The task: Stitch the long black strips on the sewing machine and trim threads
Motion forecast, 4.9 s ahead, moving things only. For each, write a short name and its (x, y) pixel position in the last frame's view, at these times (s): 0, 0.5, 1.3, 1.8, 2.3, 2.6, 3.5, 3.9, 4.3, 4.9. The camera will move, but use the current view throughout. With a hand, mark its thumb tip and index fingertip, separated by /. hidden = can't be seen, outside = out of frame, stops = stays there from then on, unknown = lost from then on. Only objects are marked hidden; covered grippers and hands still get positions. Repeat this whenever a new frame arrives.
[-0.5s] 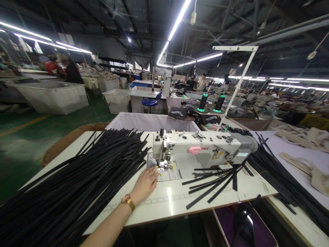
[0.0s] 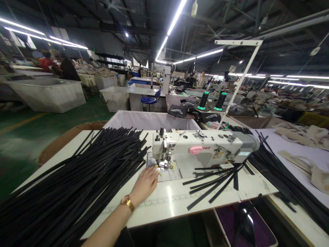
long black strip: hidden (156, 204) (160, 198) (161, 200) (161, 200) (160, 200) (161, 196) stops
small thread snips: hidden (171, 227) (163, 177) (164, 179) (164, 179) (165, 179) (167, 207) (170, 212) (170, 214) (170, 217)

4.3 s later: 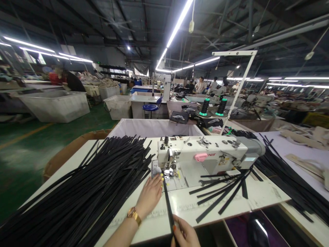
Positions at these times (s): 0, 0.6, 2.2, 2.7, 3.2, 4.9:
long black strip: hidden hidden hidden (137, 125) (10, 194) hidden
long black strip: (169, 207) (167, 208) hidden (148, 146) (166, 191) (170, 207)
small thread snips: (178, 226) (178, 230) hidden hidden (113, 231) hidden

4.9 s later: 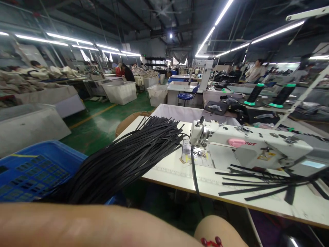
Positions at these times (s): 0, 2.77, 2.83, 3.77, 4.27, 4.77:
long black strip: (195, 177) (192, 176) (193, 177) (192, 178) (193, 165) (192, 155)

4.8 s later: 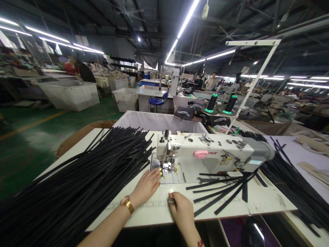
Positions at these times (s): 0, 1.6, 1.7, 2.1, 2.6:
long black strip: (161, 172) (160, 163) (159, 164) (160, 165) (161, 171)
left hand: (158, 182)/(162, 175) (161, 159)/(161, 159) (160, 161)/(159, 160) (155, 165)/(155, 167) (154, 175)/(156, 177)

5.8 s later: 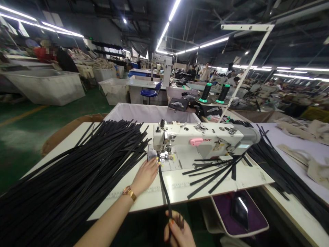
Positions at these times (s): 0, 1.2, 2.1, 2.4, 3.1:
long black strip: (166, 193) (181, 194) (181, 208) (181, 197) (180, 190)
small thread snips: (180, 222) (207, 209) (198, 216) (204, 211) (202, 202)
left hand: (156, 170)/(161, 164) (171, 178)/(168, 183) (179, 195)/(175, 199) (173, 183)/(169, 187) (169, 178)/(169, 181)
right hand: (172, 216)/(166, 210) (197, 204)/(193, 212) (190, 212)/(183, 222) (194, 205)/(191, 215) (193, 197)/(190, 207)

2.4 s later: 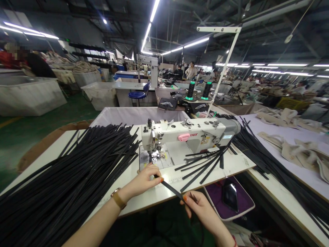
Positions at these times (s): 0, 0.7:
small thread snips: (193, 198) (191, 191)
right hand: (184, 194)/(182, 204) (182, 188)/(181, 198)

